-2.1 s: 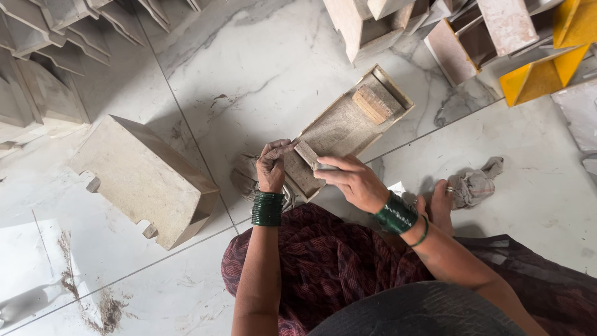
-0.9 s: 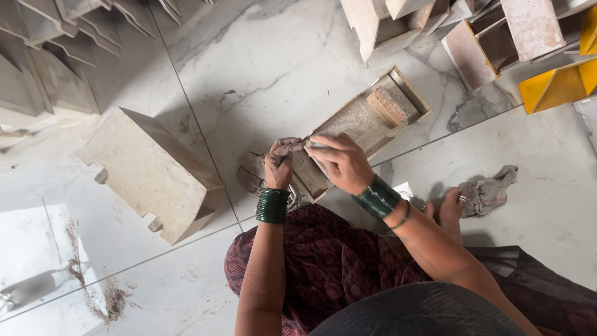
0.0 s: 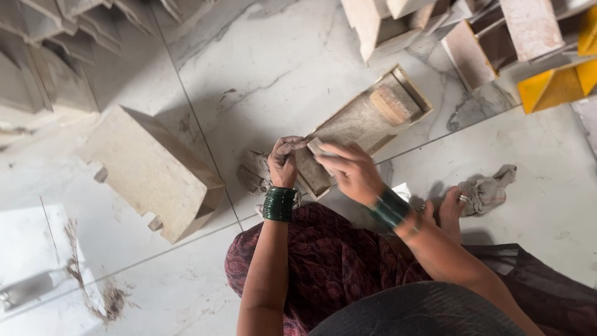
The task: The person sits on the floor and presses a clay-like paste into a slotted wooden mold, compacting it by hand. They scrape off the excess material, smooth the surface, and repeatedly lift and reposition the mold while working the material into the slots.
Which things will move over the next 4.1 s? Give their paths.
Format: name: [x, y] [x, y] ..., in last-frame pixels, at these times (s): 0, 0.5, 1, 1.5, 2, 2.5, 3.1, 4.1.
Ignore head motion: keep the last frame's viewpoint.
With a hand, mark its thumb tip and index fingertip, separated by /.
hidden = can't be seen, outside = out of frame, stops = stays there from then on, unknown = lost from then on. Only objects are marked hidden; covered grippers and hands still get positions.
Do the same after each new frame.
small folded sandpaper piece: [325, 152] [324, 149] [316, 146] [310, 146] [308, 149] [311, 142] [318, 145] [335, 152]
right hand: [329, 164]/[319, 159] [328, 162]/[320, 157] [326, 157]/[313, 152] [318, 156]/[307, 152] [321, 165]/[309, 161] [324, 154]/[311, 151] [326, 157]/[318, 149] [341, 153]/[332, 136]

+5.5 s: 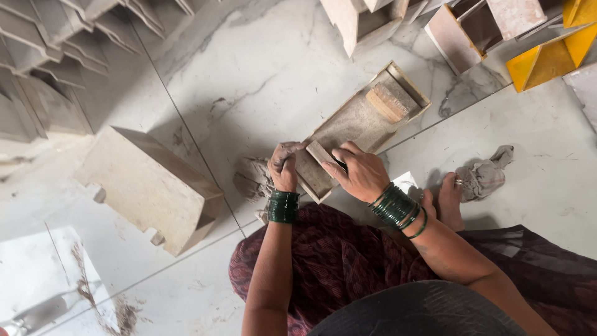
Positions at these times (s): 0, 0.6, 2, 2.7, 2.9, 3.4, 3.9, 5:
small folded sandpaper piece: [340, 161] [318, 140] hidden hidden hidden hidden hidden hidden
right hand: [320, 162]/[331, 149] [318, 145]/[319, 140] [314, 156]/[311, 130] [328, 162]/[312, 141] [323, 159]/[311, 141] [318, 155]/[307, 135] [317, 153]/[306, 134] [329, 160]/[317, 138]

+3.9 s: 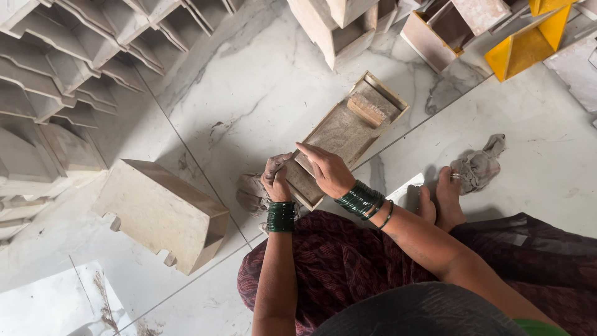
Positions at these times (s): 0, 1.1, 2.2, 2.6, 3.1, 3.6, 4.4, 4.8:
long wooden box mold with cross blocks: [340, 138] [345, 139] [346, 139] [346, 139] [347, 139] [346, 140] [352, 137] [353, 136]
small folded sandpaper piece: hidden hidden hidden [319, 154] [325, 159] [323, 158] [333, 158] [335, 158]
right hand: [315, 163]/[302, 146] [328, 169]/[313, 149] [335, 163]/[318, 141] [327, 155]/[314, 141] [330, 160]/[323, 148] [330, 159]/[321, 151] [334, 154]/[325, 145] [339, 155]/[329, 147]

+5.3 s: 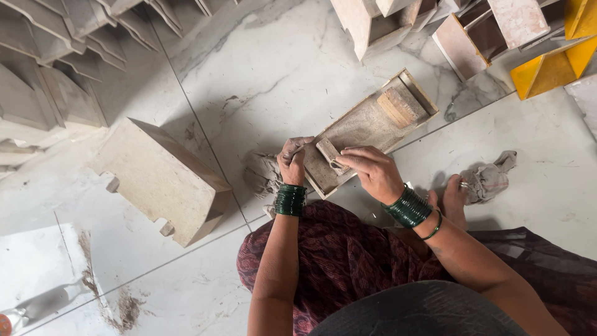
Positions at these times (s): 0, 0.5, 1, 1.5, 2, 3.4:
small folded sandpaper piece: [338, 163] [322, 147] [328, 144] [328, 146] [323, 154] [315, 139]
right hand: [349, 155]/[336, 153] [334, 155]/[321, 139] [340, 158]/[332, 139] [337, 151]/[324, 144] [339, 153]/[323, 149] [332, 137]/[316, 133]

